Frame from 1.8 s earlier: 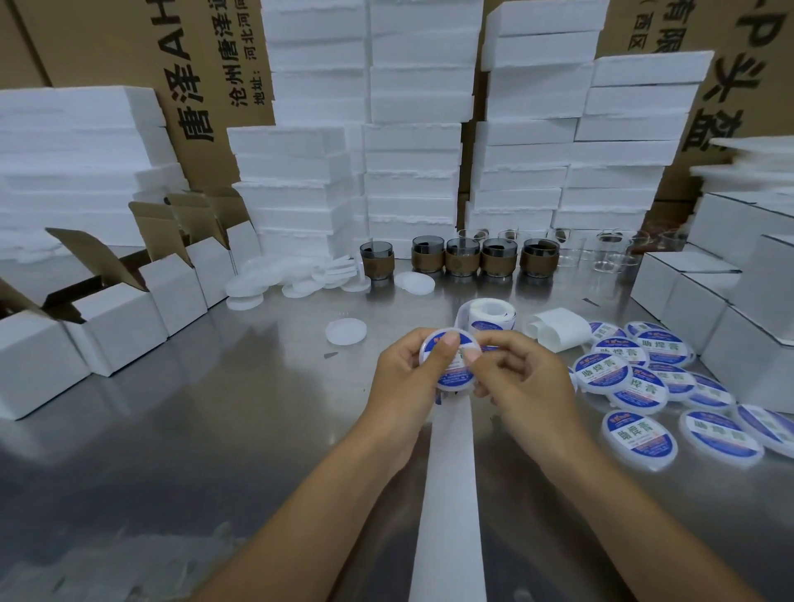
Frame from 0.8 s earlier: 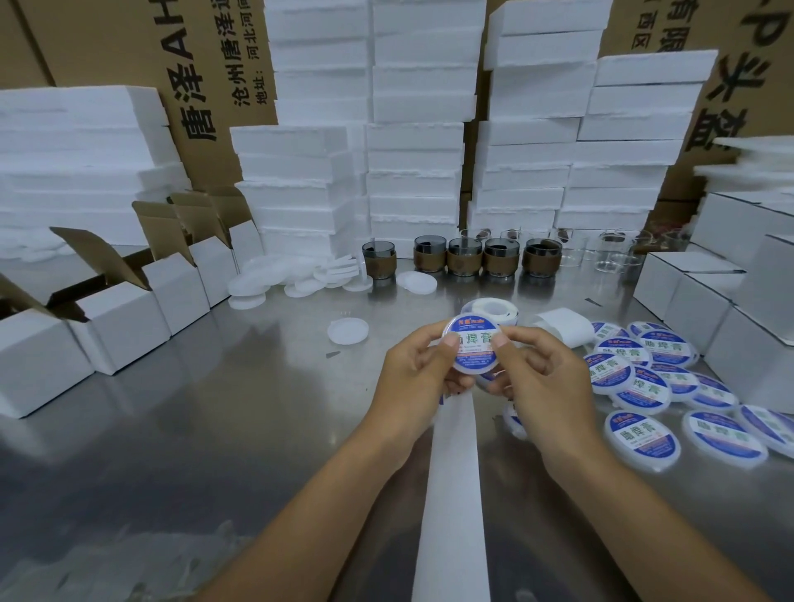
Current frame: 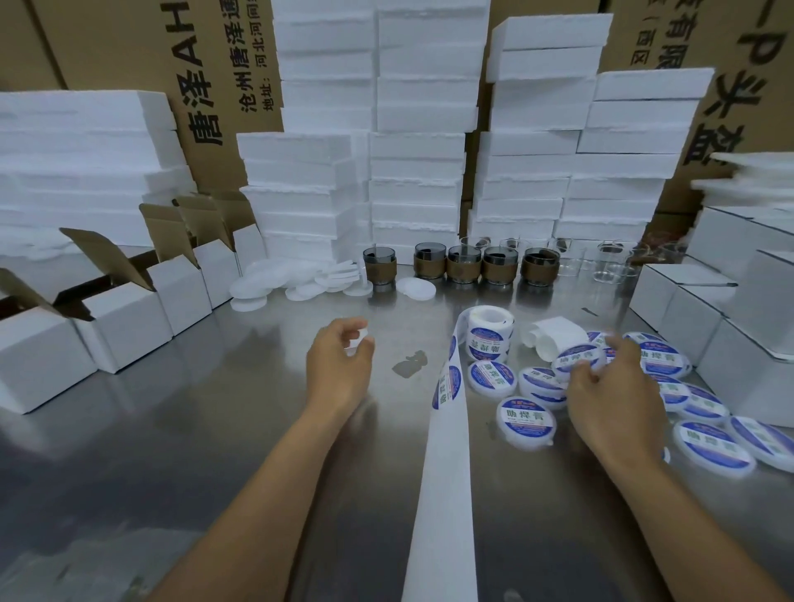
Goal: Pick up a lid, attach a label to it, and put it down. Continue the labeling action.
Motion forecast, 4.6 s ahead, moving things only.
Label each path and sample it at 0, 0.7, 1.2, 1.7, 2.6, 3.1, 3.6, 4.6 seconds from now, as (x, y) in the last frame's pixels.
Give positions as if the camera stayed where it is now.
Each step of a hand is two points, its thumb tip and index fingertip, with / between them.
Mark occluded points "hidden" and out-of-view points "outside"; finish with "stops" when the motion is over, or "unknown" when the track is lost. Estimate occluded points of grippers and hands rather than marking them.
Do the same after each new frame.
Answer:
round white plastic lid: (578, 361) (606, 392) stops
round white plastic lid: (356, 338) (358, 341) (448, 361) (428, 364) (413, 375) (416, 381) (421, 380) (400, 371)
round blue and white label: (447, 387) (447, 387) (447, 387) (447, 387) (455, 358) (458, 370) (458, 377) (478, 353)
left hand: (366, 332)/(369, 321) (359, 344)/(358, 352) (416, 345)/(439, 352) (429, 333)/(449, 335) (447, 352)/(457, 363) (455, 369)/(457, 353) (459, 371)/(463, 358) (434, 351)/(423, 355)
right hand: (585, 358)/(607, 335) (538, 356)/(536, 344) (457, 362)/(460, 338) (459, 354)/(464, 357) (470, 366)/(478, 343) (465, 371)/(469, 339) (467, 377)/(472, 355) (510, 348)/(495, 349)

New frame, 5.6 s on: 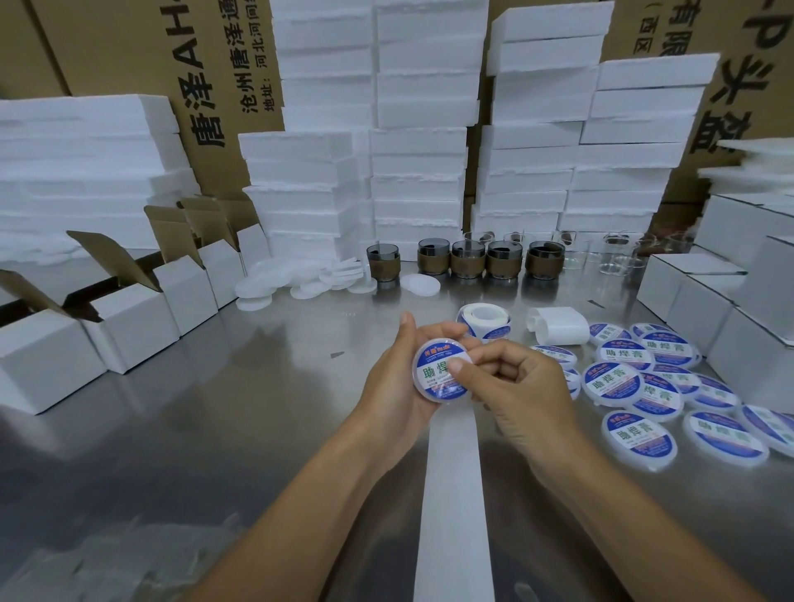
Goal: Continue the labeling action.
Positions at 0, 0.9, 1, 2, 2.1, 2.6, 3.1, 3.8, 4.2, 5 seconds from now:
round white plastic lid: (442, 370) (448, 370) (449, 369) (454, 350) (454, 351) (465, 348) (460, 344) (630, 337) (616, 356) (606, 368)
round blue and white label: (442, 370) (448, 370) (449, 369) (454, 350) (454, 351) (465, 348) (460, 344) (631, 336) hidden hidden
left hand: (407, 316)/(466, 335) (460, 349)/(476, 332) (456, 349)/(475, 331) (457, 343)/(464, 334) (457, 344)/(463, 335) (475, 356)/(470, 331) (447, 335)/(462, 333) (426, 340)/(435, 329) (381, 330)/(388, 316) (282, 278)/(279, 270)
right hand: (445, 361)/(457, 363) (458, 356)/(465, 363) (457, 357)/(471, 364) (465, 348)/(466, 345) (469, 344)/(470, 341) (480, 338)/(483, 334) (461, 352)/(477, 327) (650, 334)/(660, 310) (617, 350)/(632, 336) (494, 343)/(492, 358)

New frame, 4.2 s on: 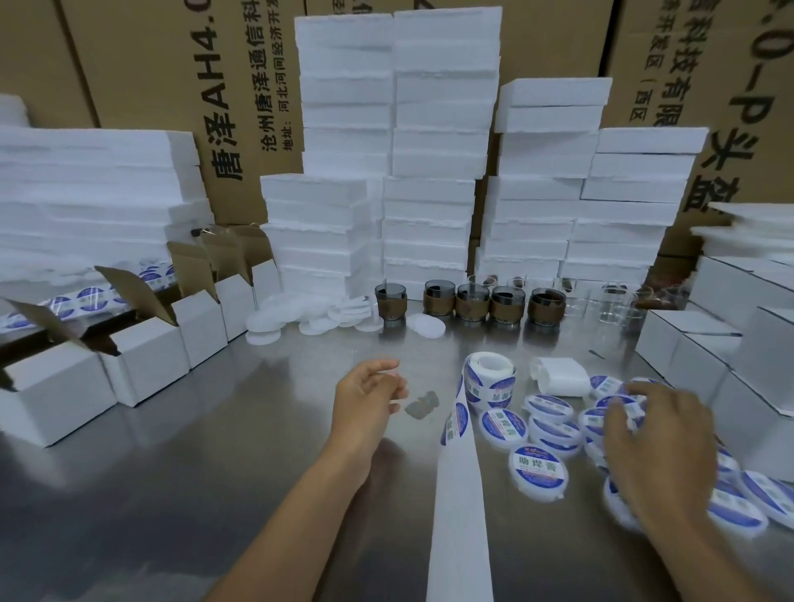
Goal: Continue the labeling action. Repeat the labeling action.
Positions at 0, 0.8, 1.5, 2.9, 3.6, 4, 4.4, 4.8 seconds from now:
round white plastic lid: hidden (281, 314) (392, 331) (418, 408) (428, 406) (433, 408) (432, 408) (418, 403)
label roll with trailing backing strip: (458, 473) (458, 473) (458, 473) (492, 459) (472, 464) (474, 465) (477, 466) (466, 464)
round blue and white label: (455, 423) (455, 423) (455, 423) (479, 392) (471, 408) (472, 410) (474, 412) (465, 414)
left hand: (391, 375)/(398, 362) (292, 314)/(289, 305) (382, 315)/(394, 313) (429, 375)/(438, 375) (462, 389)/(465, 390) (471, 392)/(476, 398) (471, 387)/(475, 392) (447, 382)/(447, 390)
right hand: (617, 407)/(632, 394) (501, 396)/(497, 408) (518, 405)/(517, 407) (492, 398)/(501, 372) (479, 424)/(488, 388) (478, 417)/(492, 386) (487, 422)/(503, 399) (485, 426)/(484, 423)

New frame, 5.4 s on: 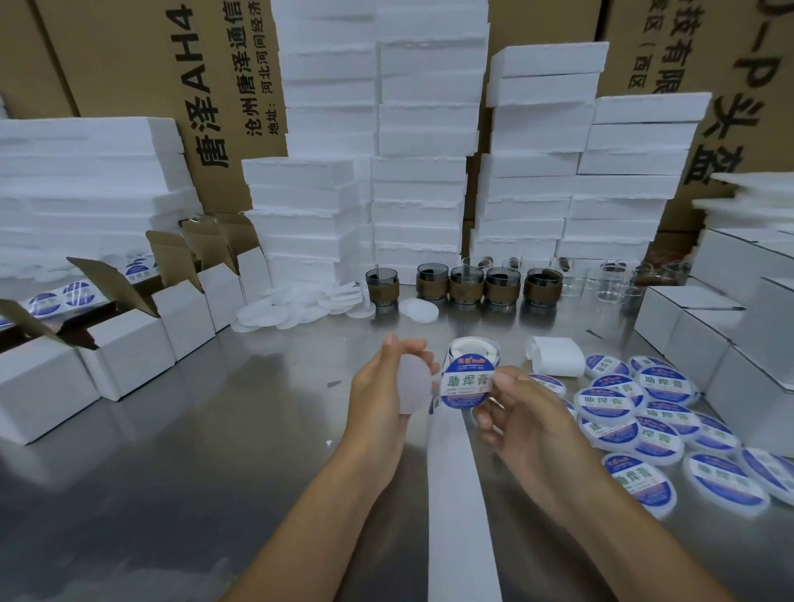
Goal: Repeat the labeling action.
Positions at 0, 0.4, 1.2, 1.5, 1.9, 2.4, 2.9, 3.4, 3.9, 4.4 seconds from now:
round white plastic lid: (413, 384) (441, 398) (446, 402) (449, 404) (450, 406) (453, 406) (466, 397) (483, 379) (480, 381) (574, 364)
round blue and white label: (468, 381) (441, 394) (446, 401) (449, 404) (450, 406) (453, 406) (466, 397) (483, 379) (480, 381) (574, 364)
left hand: (391, 332)/(426, 347) (396, 342)/(459, 362) (404, 348)/(468, 369) (429, 351)/(473, 371) (465, 381)/(478, 363) (458, 368)/(485, 365) (463, 371)/(478, 363) (471, 376)/(473, 358) (486, 397)/(474, 359) (442, 374)/(453, 357)
right hand: (490, 381)/(478, 387) (460, 391)/(447, 391) (455, 390)/(456, 397) (457, 392)/(458, 401) (461, 394)/(466, 405) (463, 385)/(492, 411) (478, 377)/(464, 383) (475, 380)/(496, 361) (500, 370)/(500, 369) (578, 363)/(599, 341)

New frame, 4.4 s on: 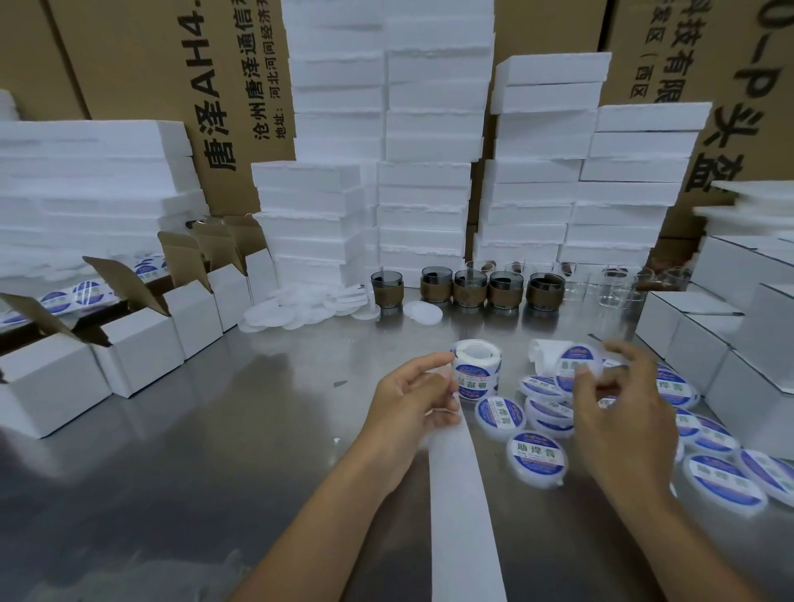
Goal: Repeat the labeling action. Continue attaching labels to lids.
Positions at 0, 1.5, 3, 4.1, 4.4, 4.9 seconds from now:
round white plastic lid: (577, 366) (596, 400) stops
round white plastic lid: hidden (258, 307) (451, 388) (416, 419) (403, 382) (422, 392)
label roll with trailing backing strip: (453, 453) (453, 453) (453, 453) (456, 432) (440, 436) (445, 448)
round blue and white label: hidden (443, 394) hidden (450, 361) (441, 365) (462, 391)
left hand: (448, 374)/(459, 357) (281, 322)/(282, 311) (444, 357)/(468, 361) (418, 353)/(455, 376) (439, 370)/(438, 350) (461, 387)/(462, 353)
right hand: (581, 365)/(601, 344) (481, 396)/(483, 402) (469, 376)/(460, 382) (458, 382)/(468, 373) (448, 393)/(453, 398) (496, 376)/(502, 356)

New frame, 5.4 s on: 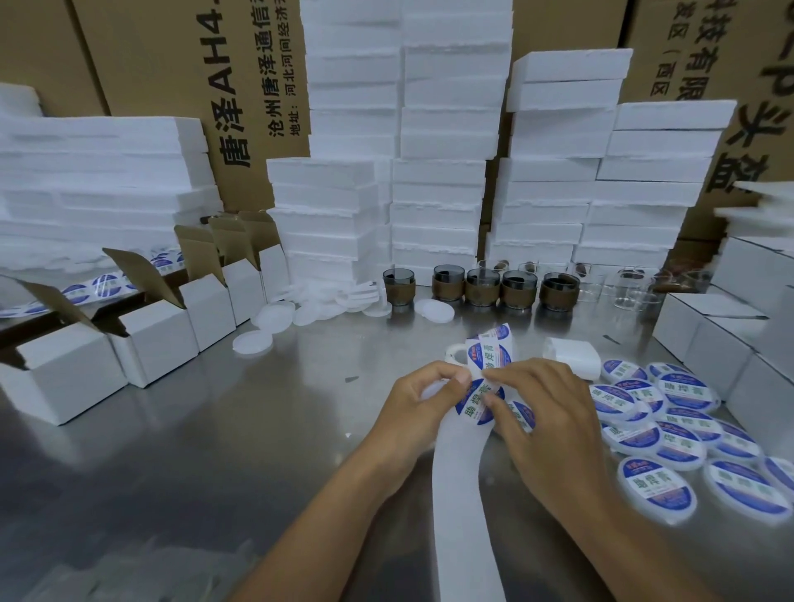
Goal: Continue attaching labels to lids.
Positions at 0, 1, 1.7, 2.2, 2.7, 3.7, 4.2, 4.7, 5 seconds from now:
round white plastic lid: (434, 391) (404, 378) (446, 397) (452, 397) (458, 400) (463, 400) (492, 397) (479, 382) (480, 376)
label roll with trailing backing strip: (459, 449) (481, 452) stops
round blue and white label: (478, 400) (512, 359) (453, 384) (454, 397) (458, 400) (463, 400) (492, 397) (479, 382) (480, 376)
left hand: (474, 369)/(483, 381) (410, 336)/(421, 348) (406, 342)/(460, 360) (414, 343)/(466, 365) (451, 354)/(482, 370) (467, 364)/(492, 358) (505, 410)/(497, 382) (479, 385)/(478, 365) (492, 398)/(478, 357)
right hand: (485, 394)/(491, 372) (519, 370)/(518, 359) (478, 387)/(458, 387) (468, 387)/(465, 392) (471, 389)/(470, 395) (476, 379)/(462, 393) (501, 368)/(492, 393) (496, 374)/(502, 369) (489, 379)/(503, 364)

